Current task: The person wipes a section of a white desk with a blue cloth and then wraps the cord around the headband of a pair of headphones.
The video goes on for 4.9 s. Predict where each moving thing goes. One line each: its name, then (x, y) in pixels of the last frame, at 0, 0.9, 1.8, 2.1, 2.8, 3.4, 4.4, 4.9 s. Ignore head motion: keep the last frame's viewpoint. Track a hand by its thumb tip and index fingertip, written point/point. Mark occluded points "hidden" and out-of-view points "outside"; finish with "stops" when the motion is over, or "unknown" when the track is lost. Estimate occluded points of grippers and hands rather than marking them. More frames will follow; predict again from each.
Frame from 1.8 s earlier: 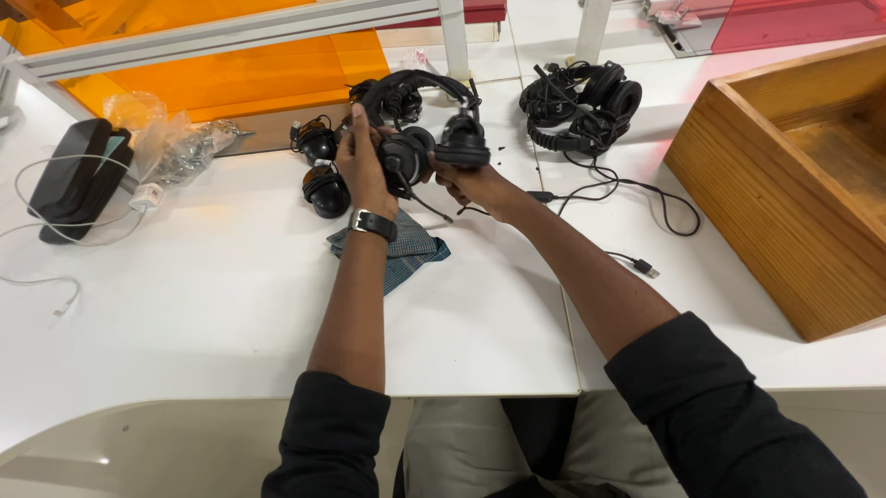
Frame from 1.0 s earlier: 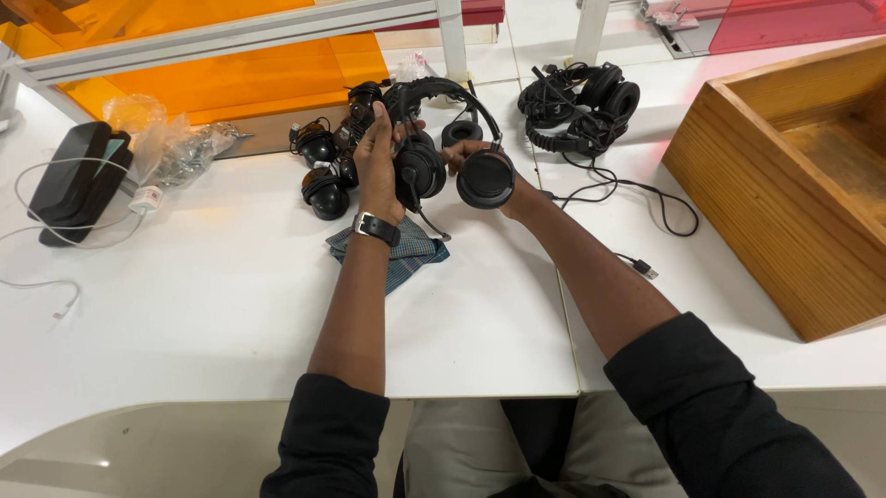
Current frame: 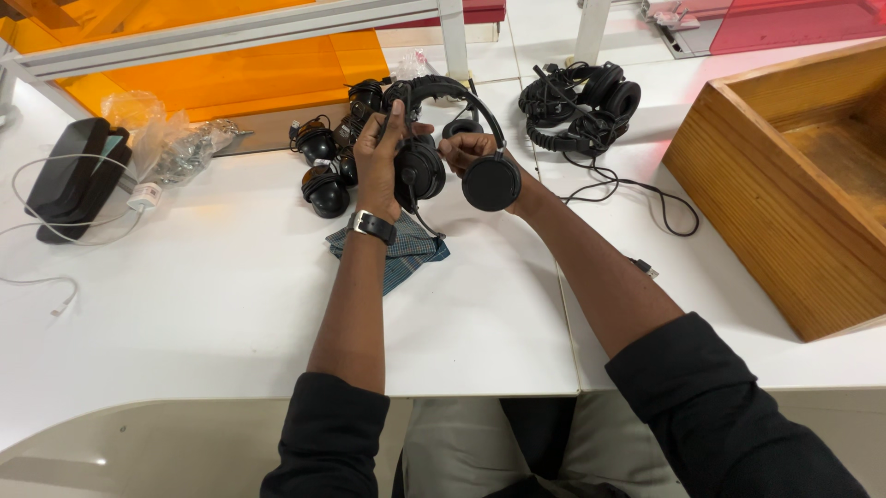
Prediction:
black corded headset with microphone: (440, 147) (455, 173) (460, 180) (461, 180) (461, 181) (426, 140) (440, 144) (438, 146)
left hand: (399, 105)/(403, 127) (416, 115)/(433, 114) (438, 128)/(438, 113) (437, 133)/(439, 119) (434, 130)/(437, 122) (373, 109)/(372, 117) (390, 115)/(388, 103) (386, 113)/(390, 102)
right hand: (442, 143)/(445, 164) (443, 148)/(436, 156) (450, 141)/(451, 150) (447, 146)/(451, 153) (448, 149)/(449, 150) (443, 169)/(451, 175) (458, 152)/(475, 164) (482, 136)/(498, 151)

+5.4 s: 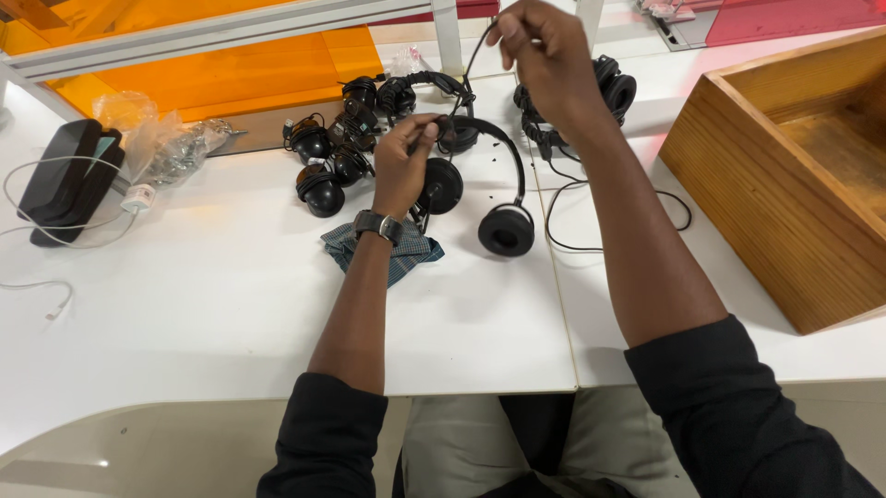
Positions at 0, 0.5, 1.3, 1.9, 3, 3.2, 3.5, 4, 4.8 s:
black corded headset with microphone: (468, 180) (482, 224) (433, 139) (417, 124) (442, 155) (466, 180) (480, 205) (492, 237) (458, 170)
left hand: (437, 124)/(441, 117) (478, 155)/(486, 166) (390, 105)/(412, 108) (362, 107)/(364, 116) (406, 117)/(412, 130) (438, 127)/(441, 142) (473, 153)/(474, 159) (489, 172)/(489, 181) (422, 114)/(434, 121)
right hand: (502, 19)/(494, 44) (537, 17)/(528, 44) (478, 139)/(472, 143) (464, 160)/(464, 170) (451, 152)/(463, 150) (454, 139)/(470, 130) (480, 64)/(495, 68) (519, 39)/(539, 50) (472, 130)/(491, 134)

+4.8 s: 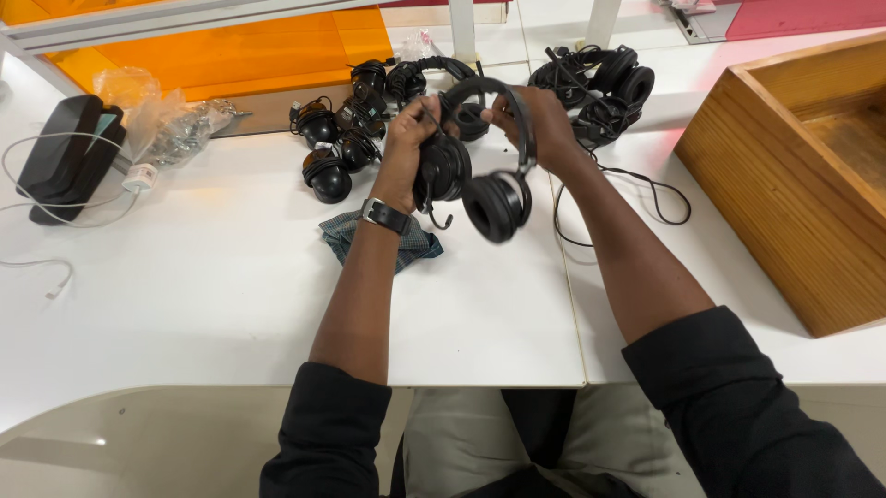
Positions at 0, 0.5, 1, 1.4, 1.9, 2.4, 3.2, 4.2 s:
black corded headset with microphone: (468, 160) (429, 115) (413, 115) (425, 125) (472, 173) (488, 203) (480, 185) (432, 116)
left hand: (433, 101)/(445, 108) (370, 101)/(379, 114) (355, 115)/(362, 123) (363, 106)/(370, 102) (435, 121)/(444, 117) (480, 150)/(484, 150) (457, 106)/(470, 109) (365, 98)/(379, 91)
right hand: (482, 119)/(502, 124) (460, 149)/(456, 147) (440, 171)/(446, 179) (464, 169)/(482, 182) (501, 86)/(511, 88) outside/(555, 20) (497, 101)/(505, 105) (458, 153)/(471, 166)

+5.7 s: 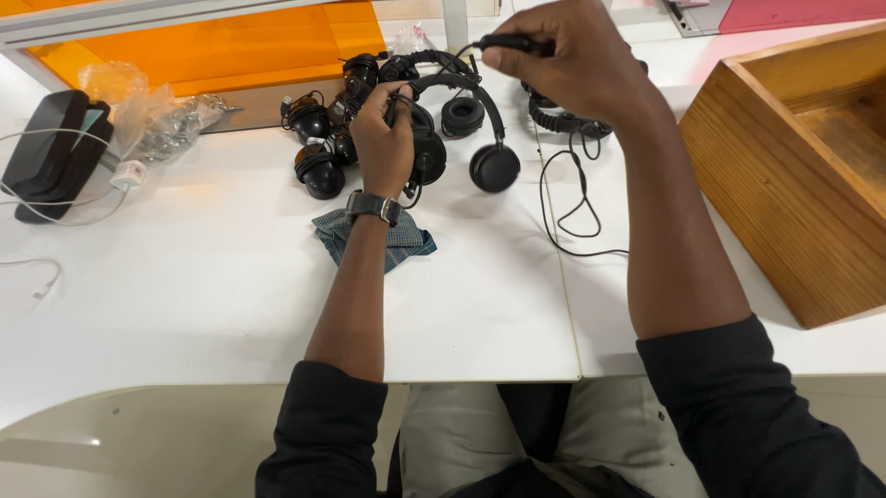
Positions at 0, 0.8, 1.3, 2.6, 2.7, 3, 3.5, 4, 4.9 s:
black corded headset with microphone: (448, 138) (483, 186) (483, 175) (421, 106) (423, 106) (426, 101) (471, 162) (490, 208) (494, 208)
left hand: (408, 90)/(413, 90) (468, 111)/(479, 117) (450, 94)/(468, 94) (353, 95)/(365, 83) (352, 96)/(364, 84) (354, 92)/(365, 80) (435, 104)/(447, 92) (488, 138)/(505, 130) (491, 129)/(511, 129)
right hand: (488, 59)/(500, 55) (539, 14)/(559, 27) (491, 72)/(493, 70) (441, 142)/(461, 168) (444, 139)/(469, 164) (470, 136)/(489, 167) (558, 33)/(542, 38) unknown

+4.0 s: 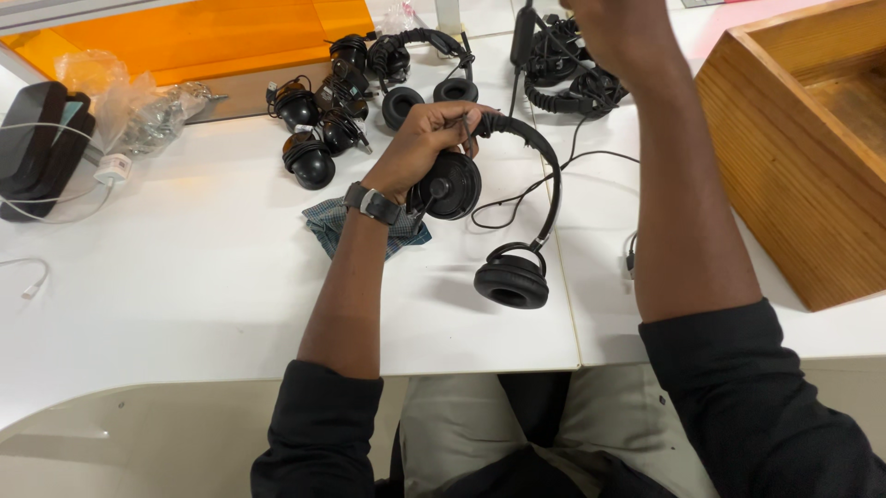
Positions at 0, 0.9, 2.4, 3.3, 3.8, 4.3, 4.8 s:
black corded headset with microphone: (485, 196) (489, 196) (417, 89) (415, 95) (416, 102) (451, 135) (484, 173)
left hand: (480, 124)/(497, 115) (482, 115)/(503, 114) (355, 80)/(366, 56) (357, 82)/(371, 60) (351, 85)/(363, 66) (403, 82)/(419, 68) (465, 98)/(481, 90)

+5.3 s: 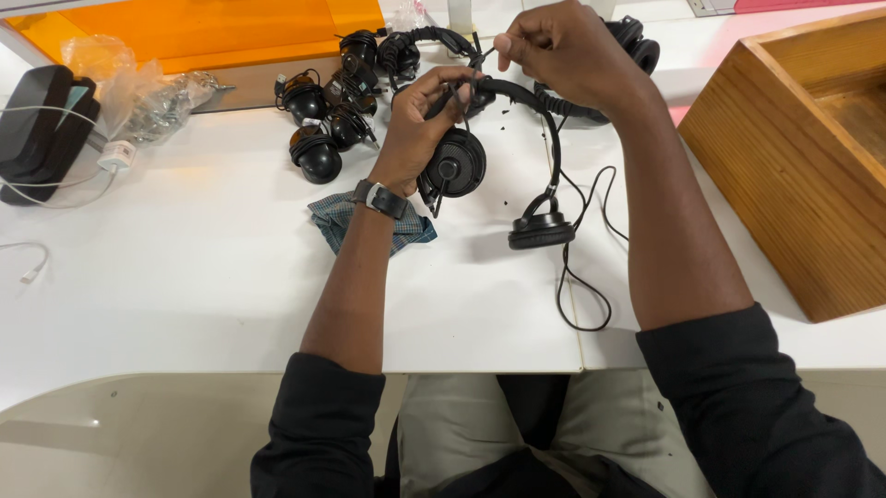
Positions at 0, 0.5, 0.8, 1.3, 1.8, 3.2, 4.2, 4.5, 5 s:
black corded headset with microphone: (490, 163) (491, 158) (491, 155) (488, 152) (484, 147) (396, 89) (418, 104) (450, 116) (470, 136)
left hand: (471, 91)/(480, 78) (464, 87)/(460, 78) (465, 86)/(471, 52) (478, 94)/(463, 69) (462, 82)/(466, 72) (328, 74)/(340, 86) (368, 64)/(376, 75) (398, 67)/(404, 80) (433, 75)/(434, 82)
right hand: (493, 43)/(509, 69) (482, 61)/(487, 80) (477, 60)/(479, 79) (472, 59)/(471, 81) (478, 53)/(482, 79) (424, 124)/(441, 153) (447, 93)/(459, 103) (458, 70)/(469, 83) (462, 67)/(474, 72)

